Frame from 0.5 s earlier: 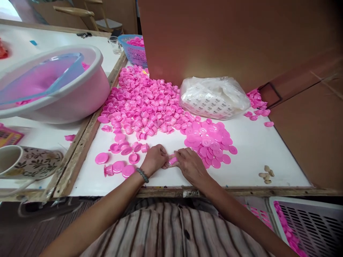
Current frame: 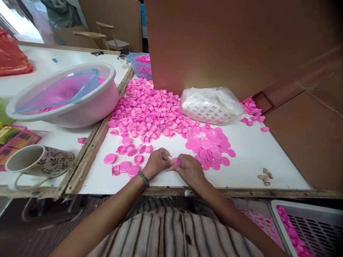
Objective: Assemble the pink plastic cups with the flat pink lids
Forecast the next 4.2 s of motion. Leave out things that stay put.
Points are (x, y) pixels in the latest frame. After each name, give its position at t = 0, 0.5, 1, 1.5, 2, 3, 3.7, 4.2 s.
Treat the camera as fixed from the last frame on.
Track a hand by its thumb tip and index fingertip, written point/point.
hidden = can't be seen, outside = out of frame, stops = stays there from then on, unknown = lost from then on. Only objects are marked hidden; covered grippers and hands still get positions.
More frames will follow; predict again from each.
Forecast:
pink cup with lid: (176, 162) (175, 165) (171, 166) (170, 164) (161, 158) hidden hidden hidden
bunch of lidded pink cups: (128, 159) (128, 159) (128, 159) (128, 159) (131, 158) (140, 165) (178, 159) (194, 153)
left hand: (178, 162)/(171, 156) (175, 162)/(169, 158) (175, 163)/(166, 161) (172, 167)/(166, 163) (131, 155)/(124, 136) (138, 179)/(137, 148) (171, 170)/(171, 148) (185, 161)/(182, 146)
right hand: (173, 165)/(178, 163) (177, 164)/(170, 162) (171, 169)/(170, 165) (170, 168)/(169, 166) (155, 170)/(152, 144) (147, 182)/(144, 151) (177, 178)/(180, 146) (184, 163)/(186, 141)

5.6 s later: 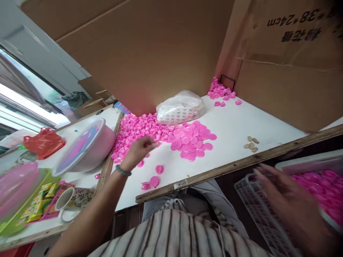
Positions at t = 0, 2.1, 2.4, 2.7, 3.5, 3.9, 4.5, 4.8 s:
pink plastic cup: hidden hidden hidden hidden (145, 155) (147, 163) stops

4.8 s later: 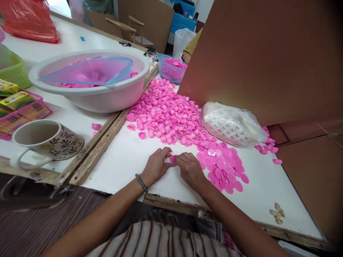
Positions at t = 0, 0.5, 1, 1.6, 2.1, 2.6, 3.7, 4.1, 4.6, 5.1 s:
flat pink lid: (173, 159) (170, 169) (171, 167) (173, 168) (173, 176) (174, 178) (147, 156) stops
pink plastic cup: hidden hidden hidden hidden hidden hidden (191, 158) (179, 161) (177, 160) hidden
left hand: (174, 164)/(173, 154) (171, 164)/(164, 160) (172, 164)/(163, 161) (170, 170)/(164, 162) (175, 170)/(166, 163) (175, 170)/(167, 167) (183, 170)/(183, 157) (179, 166)/(180, 154) (177, 166)/(180, 153) (180, 167)/(172, 161)
right hand: (179, 161)/(176, 165) (170, 168)/(166, 161) (169, 168)/(167, 161) (171, 169)/(171, 172) (172, 174)/(170, 172) (180, 173)/(180, 169) (191, 159)/(189, 158) (186, 163)/(183, 168) (184, 162)/(181, 168) (180, 167)/(176, 158)

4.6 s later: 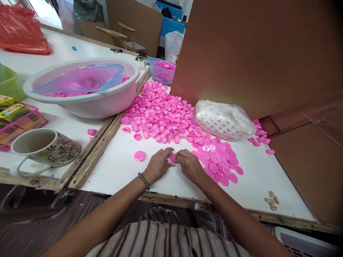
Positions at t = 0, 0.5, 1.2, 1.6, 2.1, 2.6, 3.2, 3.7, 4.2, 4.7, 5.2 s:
flat pink lid: (172, 158) (171, 165) (171, 166) (171, 165) (172, 168) (170, 170) (163, 165) (143, 160) stops
flat pink lid: hidden hidden hidden hidden hidden hidden hidden (182, 158) (178, 157) (178, 158) (176, 166)
pink plastic cup: hidden hidden hidden hidden hidden hidden hidden (180, 146) (178, 156) (178, 157) hidden
left hand: (173, 163)/(174, 151) (175, 164)/(167, 159) (175, 162)/(166, 158) (174, 166)/(166, 161) (174, 166)/(166, 161) (174, 167)/(165, 163) (165, 169)/(164, 161) (176, 163)/(173, 154) (179, 162)/(179, 151) (179, 162)/(178, 155) (178, 161)/(172, 160)
right hand: (179, 159)/(176, 165) (175, 164)/(171, 156) (169, 170)/(171, 162) (173, 167)/(174, 170) (172, 170)/(170, 165) (169, 171)/(167, 164) (182, 161)/(179, 159) (180, 147)/(182, 152) (185, 159)/(181, 163) (181, 158)/(179, 161) (177, 166)/(174, 161)

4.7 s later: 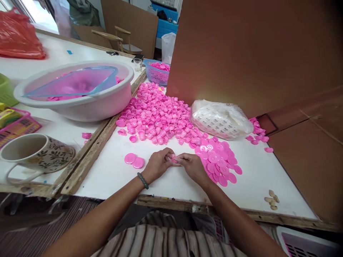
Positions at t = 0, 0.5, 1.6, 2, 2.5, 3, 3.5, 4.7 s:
flat pink lid: (174, 159) (172, 167) (172, 167) (170, 166) (171, 169) (172, 170) (170, 169) (140, 163)
left hand: (175, 163)/(174, 156) (174, 162)/(168, 161) (176, 164)/(167, 161) (174, 167)/(166, 162) (173, 168)/(168, 161) (172, 170)/(168, 162) (173, 172)/(167, 164) (173, 164)/(172, 154)
right hand: (177, 159)/(175, 162) (173, 168)/(170, 162) (172, 170)/(169, 160) (172, 167)/(172, 170) (171, 171)/(170, 168) (172, 173)/(170, 171) (175, 172)/(172, 173) (183, 143)/(185, 148)

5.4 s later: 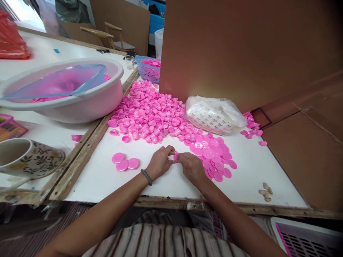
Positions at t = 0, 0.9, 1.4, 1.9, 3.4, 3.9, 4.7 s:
flat pink lid: (176, 157) (172, 163) (172, 161) (171, 164) (170, 166) (151, 154) (130, 152)
few flat pink lids: hidden hidden hidden hidden hidden (195, 149) (175, 162)
left hand: (176, 162)/(176, 153) (176, 159)/(166, 157) (173, 165)/(166, 157) (174, 164)/(166, 158) (172, 167)/(165, 160) (152, 157)/(149, 153) (137, 165)/(138, 162)
right hand: (182, 159)/(177, 162) (171, 165)/(169, 160) (170, 166)/(168, 159) (171, 166)/(169, 159) (168, 170)/(166, 165) (191, 152)/(192, 146) (188, 139)/(190, 143)

